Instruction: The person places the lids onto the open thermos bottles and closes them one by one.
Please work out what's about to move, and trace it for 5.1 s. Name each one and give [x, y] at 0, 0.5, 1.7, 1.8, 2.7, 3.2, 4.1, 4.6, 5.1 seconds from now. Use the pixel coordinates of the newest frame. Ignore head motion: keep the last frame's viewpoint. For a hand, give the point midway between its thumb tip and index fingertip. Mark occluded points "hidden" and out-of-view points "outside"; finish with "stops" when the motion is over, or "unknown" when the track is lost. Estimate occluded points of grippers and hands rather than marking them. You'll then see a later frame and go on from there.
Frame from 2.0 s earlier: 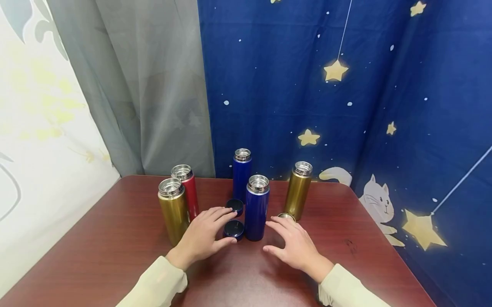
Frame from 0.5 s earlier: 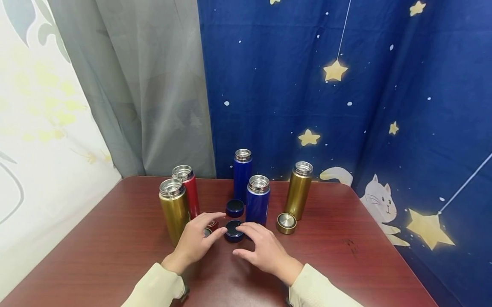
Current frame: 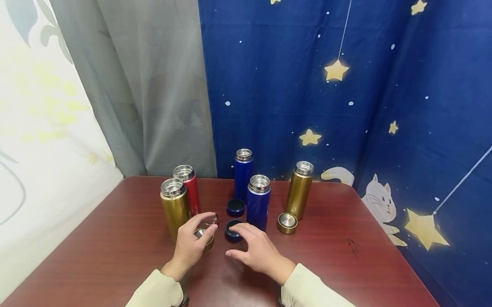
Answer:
left hand: [210, 221] [195, 217] [162, 213] [162, 212] [170, 204] [170, 205] [172, 208] [175, 209] [177, 209]
right hand: [223, 242] [215, 240] [195, 242] [195, 242] [190, 250] [191, 252] [198, 250] [201, 248] [203, 240]

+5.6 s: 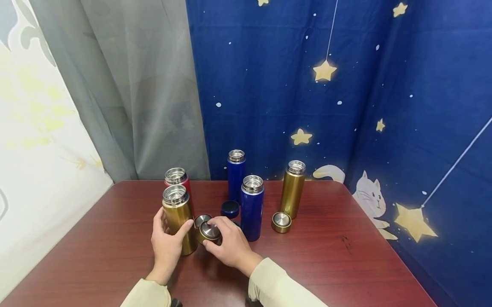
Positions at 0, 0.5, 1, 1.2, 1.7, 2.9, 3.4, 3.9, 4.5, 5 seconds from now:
gold thermos bottle: [180, 219] [183, 219] [186, 219] [187, 220] [191, 221] [197, 222] [199, 223] [200, 223] [204, 225] [204, 225]
gold thermos lid: [210, 233] [212, 225] [214, 219] [214, 217] [216, 209] [212, 198] [212, 196] [211, 193] [205, 192] [202, 191]
left hand: [173, 213] [175, 213] [179, 213] [181, 214] [184, 215] [191, 215] [193, 216] [195, 216] stops
right hand: [201, 234] [204, 226] [207, 220] [209, 216] [212, 210] [208, 200] [208, 198] [205, 197] [198, 194] [194, 193]

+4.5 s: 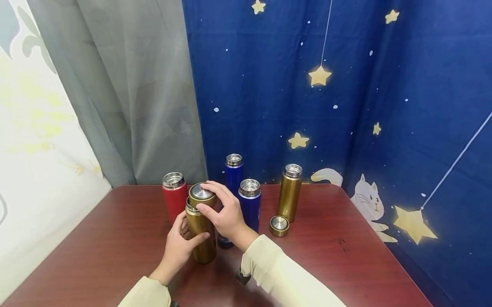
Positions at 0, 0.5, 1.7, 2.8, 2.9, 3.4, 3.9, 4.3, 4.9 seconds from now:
right hand: [195, 197] [191, 196] [192, 200] [192, 202] [191, 203] [188, 205] [192, 201] [203, 195] [212, 198]

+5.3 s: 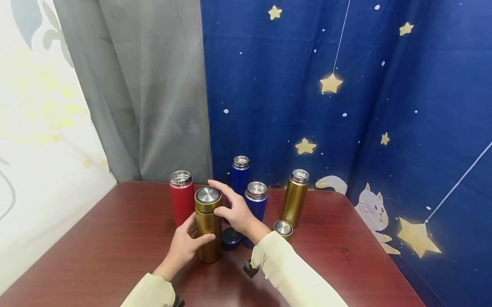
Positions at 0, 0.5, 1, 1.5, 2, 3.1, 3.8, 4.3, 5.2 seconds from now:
right hand: [207, 197] [203, 200] stops

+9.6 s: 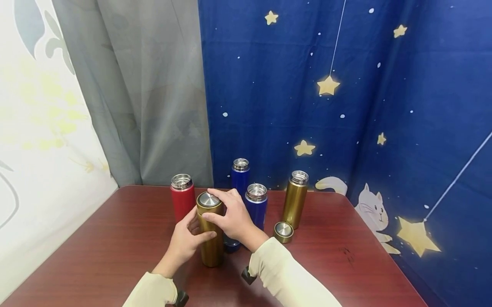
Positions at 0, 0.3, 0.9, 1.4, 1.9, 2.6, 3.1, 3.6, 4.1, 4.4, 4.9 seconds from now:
gold thermos bottle: [211, 233] [211, 233] [211, 234] [211, 233] [210, 233] [207, 231] [202, 231] [197, 230] [191, 229] [187, 228] [179, 227]
gold thermos lid: [209, 203] [209, 202] [208, 203] [209, 203] [208, 203] [205, 202] [200, 201] [194, 201] [188, 200] [184, 200] [174, 198]
left hand: [204, 217] [204, 217] [205, 217] [204, 218] [203, 218] [200, 217] [195, 217] [189, 215] [183, 215] [179, 214] [171, 214]
right hand: [200, 203] [199, 203] [200, 204] [203, 203] [209, 205] [209, 212] [209, 219] [204, 225] [201, 229] stops

